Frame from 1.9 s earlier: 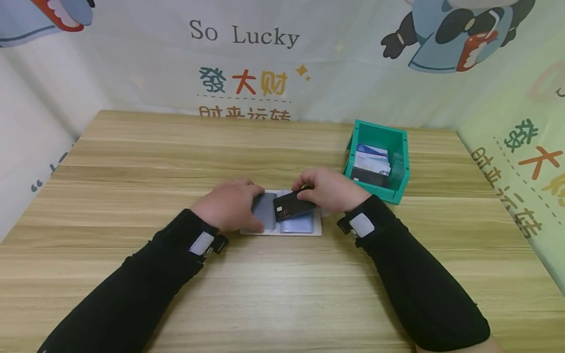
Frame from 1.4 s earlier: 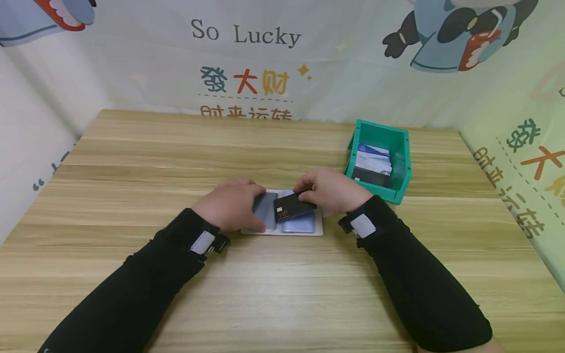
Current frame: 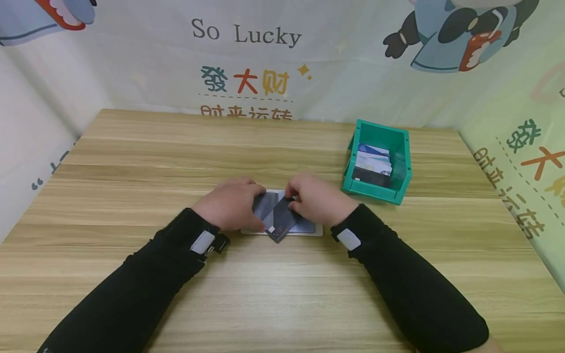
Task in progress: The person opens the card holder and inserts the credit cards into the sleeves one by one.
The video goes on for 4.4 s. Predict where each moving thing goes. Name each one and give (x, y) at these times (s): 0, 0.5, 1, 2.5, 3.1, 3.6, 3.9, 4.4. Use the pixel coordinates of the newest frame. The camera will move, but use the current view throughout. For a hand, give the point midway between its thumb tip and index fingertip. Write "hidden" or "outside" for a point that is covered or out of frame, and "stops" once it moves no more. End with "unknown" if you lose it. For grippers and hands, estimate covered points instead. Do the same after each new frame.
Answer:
black credit card: (283, 219) (278, 218) (276, 213) (274, 211) (270, 210) (268, 210) stops
right hand: (282, 201) (273, 223) (270, 214) (270, 212) (279, 215) (276, 218) (276, 218) (277, 209)

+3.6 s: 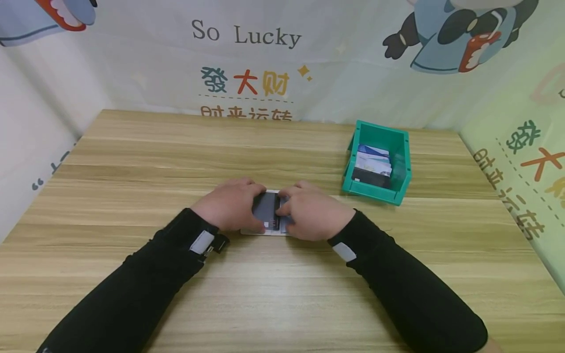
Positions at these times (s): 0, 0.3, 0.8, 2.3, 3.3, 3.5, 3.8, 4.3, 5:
right hand: (275, 218) (275, 218) (276, 209) (354, 176) (353, 175) (354, 175) (354, 174) (353, 176) (356, 171)

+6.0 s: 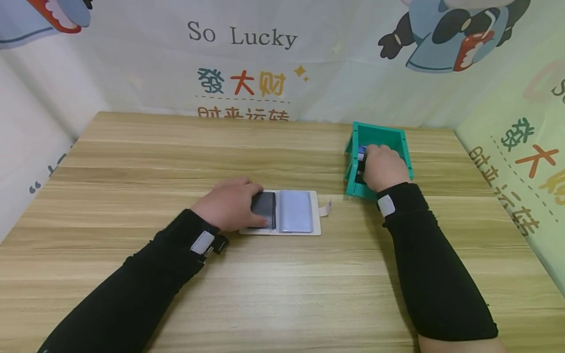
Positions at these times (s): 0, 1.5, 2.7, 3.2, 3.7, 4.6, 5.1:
black credit card: (362, 167) (368, 167) (319, 153) (284, 177) (273, 188) (267, 205) (270, 207)
left hand: (260, 204) (260, 204) (265, 177) (266, 168) (262, 175) (259, 191) (261, 192)
right hand: (355, 162) (357, 155) (322, 138) (288, 163) (287, 180) (294, 206) (295, 205)

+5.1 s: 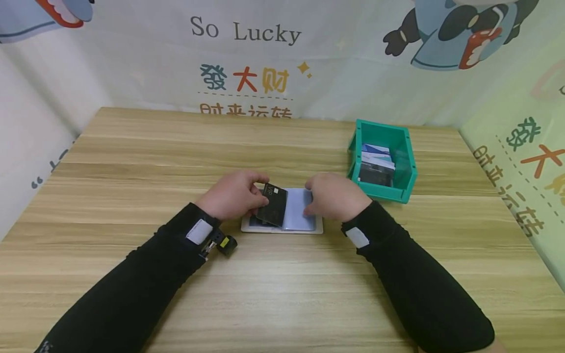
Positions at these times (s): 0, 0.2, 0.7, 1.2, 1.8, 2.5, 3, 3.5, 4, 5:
black credit card: (272, 205) (274, 205) (278, 206) (283, 207) (288, 208) (295, 208) (297, 209) (299, 208) stops
left hand: (264, 190) (265, 191) (268, 192) (269, 193) (272, 196) (279, 199) (280, 200) (282, 200) (280, 199) (266, 196)
right hand: (297, 203) (297, 203) (298, 202) (300, 200) (302, 194) (303, 189) (302, 192) (302, 190) (301, 190) (294, 187)

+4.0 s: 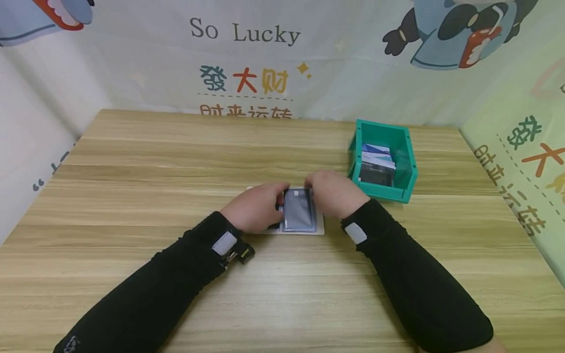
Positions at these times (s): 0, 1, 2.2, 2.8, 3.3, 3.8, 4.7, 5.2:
black credit card: (299, 209) (301, 205) (291, 209) (277, 210) hidden hidden hidden hidden
black credit card: (377, 175) (377, 175) (377, 175) (377, 175) (377, 175) (377, 175) (366, 171) (366, 172)
left hand: (281, 200) (266, 197) (262, 202) (261, 202) (258, 202) (265, 202) stops
right hand: (301, 190) (294, 187) (272, 191) (262, 204) (267, 212) (274, 208) (355, 173) (357, 174)

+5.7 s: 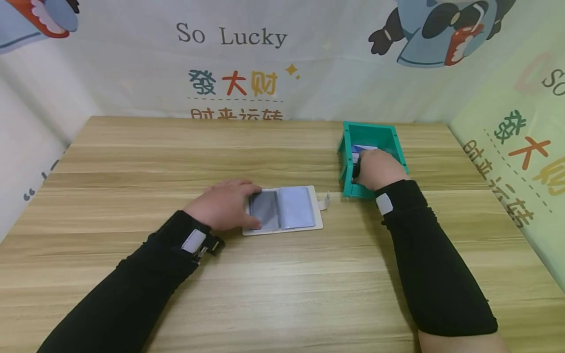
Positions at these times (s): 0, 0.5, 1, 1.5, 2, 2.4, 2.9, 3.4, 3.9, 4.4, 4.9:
black credit card: (357, 171) (357, 170) (357, 166) (360, 165) (371, 148) (359, 127) (307, 170) (292, 188) (286, 195) (280, 204) (276, 207)
right hand: (347, 177) (348, 171) (350, 164) (348, 162) (361, 131) (361, 115) (304, 159) (289, 177) (285, 186) (281, 195) (277, 197)

